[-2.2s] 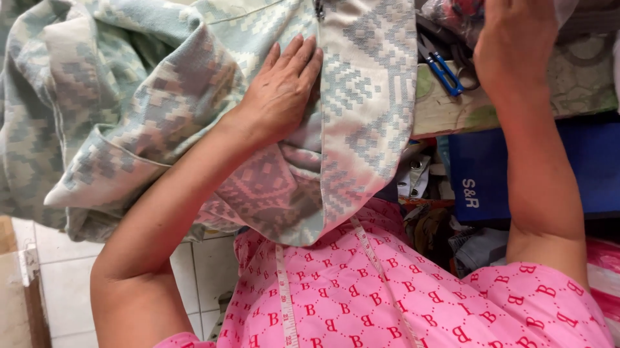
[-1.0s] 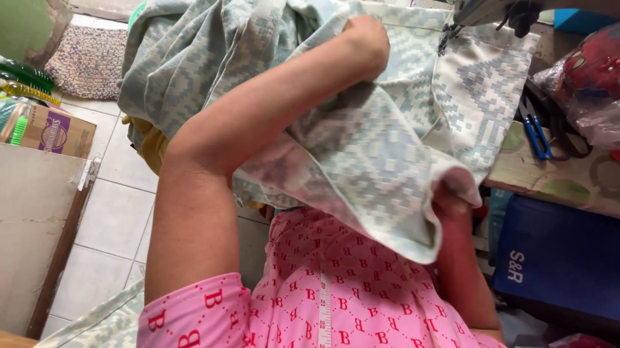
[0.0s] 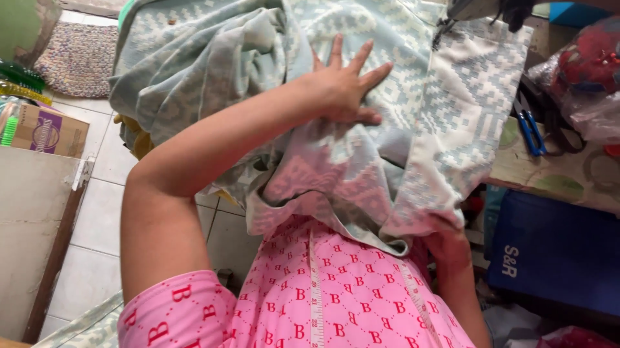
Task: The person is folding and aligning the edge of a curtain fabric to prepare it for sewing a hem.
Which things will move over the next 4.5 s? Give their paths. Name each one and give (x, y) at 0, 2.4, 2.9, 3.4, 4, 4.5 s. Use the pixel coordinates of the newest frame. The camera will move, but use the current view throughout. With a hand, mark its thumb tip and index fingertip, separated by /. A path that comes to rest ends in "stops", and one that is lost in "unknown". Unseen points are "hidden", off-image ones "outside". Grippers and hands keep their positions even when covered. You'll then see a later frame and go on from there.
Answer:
pale blue and white patterned curtain: (325, 126) (318, 99) (326, 111) (330, 121) (339, 145) (339, 145)
right hand: (434, 221)/(426, 201) (380, 204)/(376, 216) (384, 216)/(371, 209) (440, 217)/(432, 207) (434, 213)/(439, 201) (444, 220)/(440, 218)

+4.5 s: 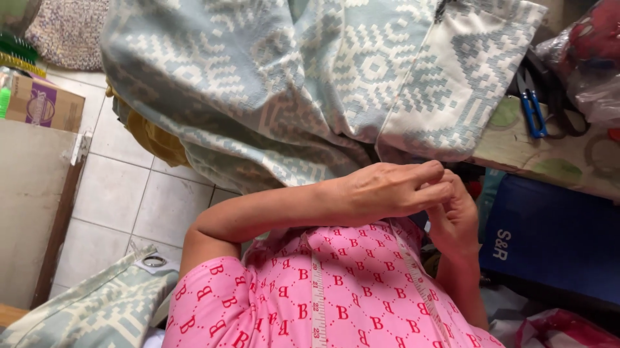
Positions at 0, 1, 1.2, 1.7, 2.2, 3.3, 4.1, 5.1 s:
pale blue and white patterned curtain: (310, 87) (309, 93) (310, 91) (313, 90) (316, 87) (313, 86) (323, 71) (355, 80)
left hand: (429, 189)/(446, 188) (379, 201)/(368, 163) (376, 209)/(362, 185) (382, 189)/(367, 172) (379, 171)/(368, 173) (381, 184)/(381, 175) (385, 180)/(394, 153) (371, 166)/(390, 157)
right hand: (429, 191)/(426, 190) (436, 204)/(440, 183) (401, 202)/(413, 151) (396, 165)/(415, 143) (393, 195)/(396, 179) (389, 198)/(402, 173) (389, 209)/(399, 190) (420, 190)/(434, 179)

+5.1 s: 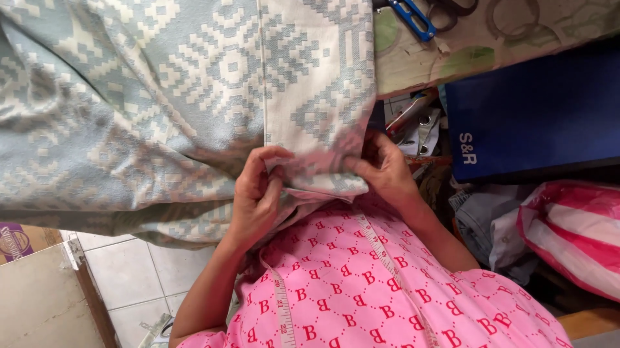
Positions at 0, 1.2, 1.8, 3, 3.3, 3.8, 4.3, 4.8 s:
pale blue and white patterned curtain: (194, 106) (197, 102) (184, 96) (162, 129) (158, 124) (150, 113) (142, 89) (144, 80)
left hand: (276, 171)/(286, 155) (353, 103)/(369, 58) (361, 86)/(372, 35) (255, 101)/(249, 65) (250, 95)/(260, 71) (258, 89)/(260, 88) (249, 85)/(253, 78) (250, 81)/(254, 68)
right hand: (342, 163)/(352, 143) (355, 147)/(366, 128) (371, 125)/(362, 122) (339, 69)/(322, 25) (349, 67)/(337, 34) (352, 35)/(342, 18) (269, 44)/(252, 22) (270, 35)/(253, 16)

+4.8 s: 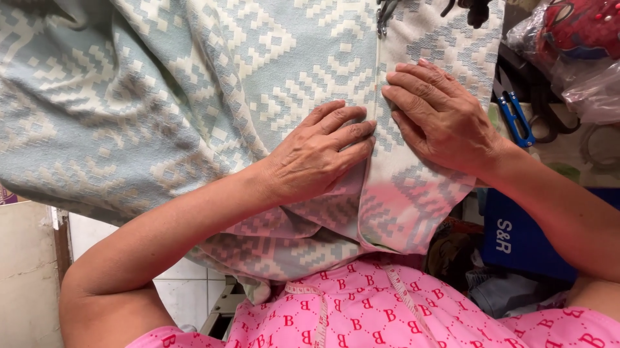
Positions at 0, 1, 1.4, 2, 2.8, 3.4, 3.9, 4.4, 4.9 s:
pale blue and white patterned curtain: (252, 121) (242, 116) (239, 110) (261, 159) (268, 152) (267, 140) (269, 136) (264, 146) (264, 140)
left hand: (363, 153)/(372, 142) (359, 106)/(371, 95) (364, 85)/(373, 76) (369, 76)/(370, 72) (360, 191)/(381, 161) (405, 249)/(388, 221) (386, 223)/(388, 227) (399, 229)/(390, 202) (374, 226)/(375, 218)
right hand: (392, 109)/(384, 89) (392, 60)/(384, 40) (400, 39)/(390, 18) (408, 25)/(401, 9) (455, 243)/(451, 231) (381, 243)/(395, 226) (418, 216)/(431, 198) (423, 210)/(435, 178) (401, 226)/(405, 202)

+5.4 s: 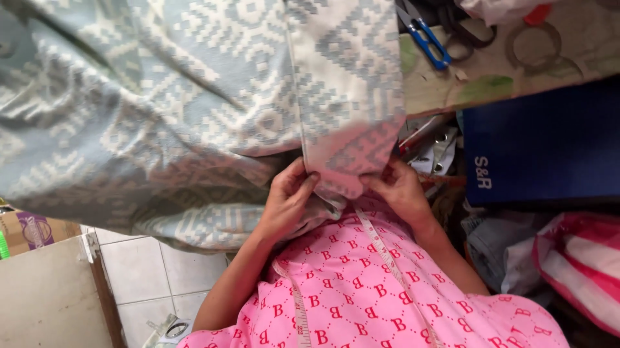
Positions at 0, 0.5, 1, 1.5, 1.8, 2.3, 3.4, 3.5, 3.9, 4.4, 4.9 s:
pale blue and white patterned curtain: (213, 111) (226, 111) (223, 113) (220, 117) (218, 117) (215, 116) (210, 119) (210, 117) (204, 118) (177, 112) (180, 115)
left hand: (318, 172)/(324, 168) (314, 164)/(316, 170) (292, 175)/(297, 179) (295, 171)/(294, 181) (297, 173)/(301, 178) (287, 165)/(287, 161) (300, 132)/(310, 124) (299, 131)/(312, 123) (310, 139)/(313, 123) (287, 135)/(297, 118) (283, 131)/(291, 118)
right hand: (360, 180)/(368, 160) (362, 196)/(376, 187) (362, 178)/(375, 167) (372, 157)/(377, 153) (370, 151)/(376, 151) (376, 152)/(381, 152) (399, 157)/(401, 155) (399, 157)/(401, 154) (387, 69)/(370, 66) (304, 91)/(284, 54) (304, 99)/(285, 69)

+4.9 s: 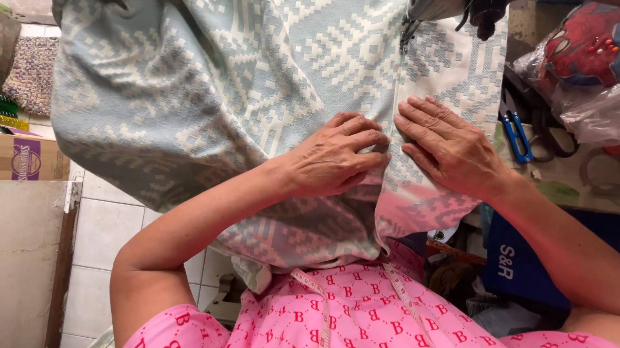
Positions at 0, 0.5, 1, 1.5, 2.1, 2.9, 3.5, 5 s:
pale blue and white patterned curtain: (281, 121) (278, 119) (284, 107) (282, 116) (280, 105) (284, 127) (290, 138) (293, 134)
left hand: (371, 169)/(384, 161) (373, 167)/(384, 159) (374, 160)/(385, 152) (382, 151)/(392, 144) (385, 118)/(395, 111) (386, 87)/(396, 78) (283, 129)/(272, 90) (281, 85)/(275, 39)
right hand: (401, 147)/(397, 117) (404, 145)/(401, 122) (404, 138)/(400, 116) (412, 128)/(407, 107) (417, 91)/(409, 73) (421, 56)/(413, 39) (418, 259)/(408, 245) (391, 236)/(401, 210)

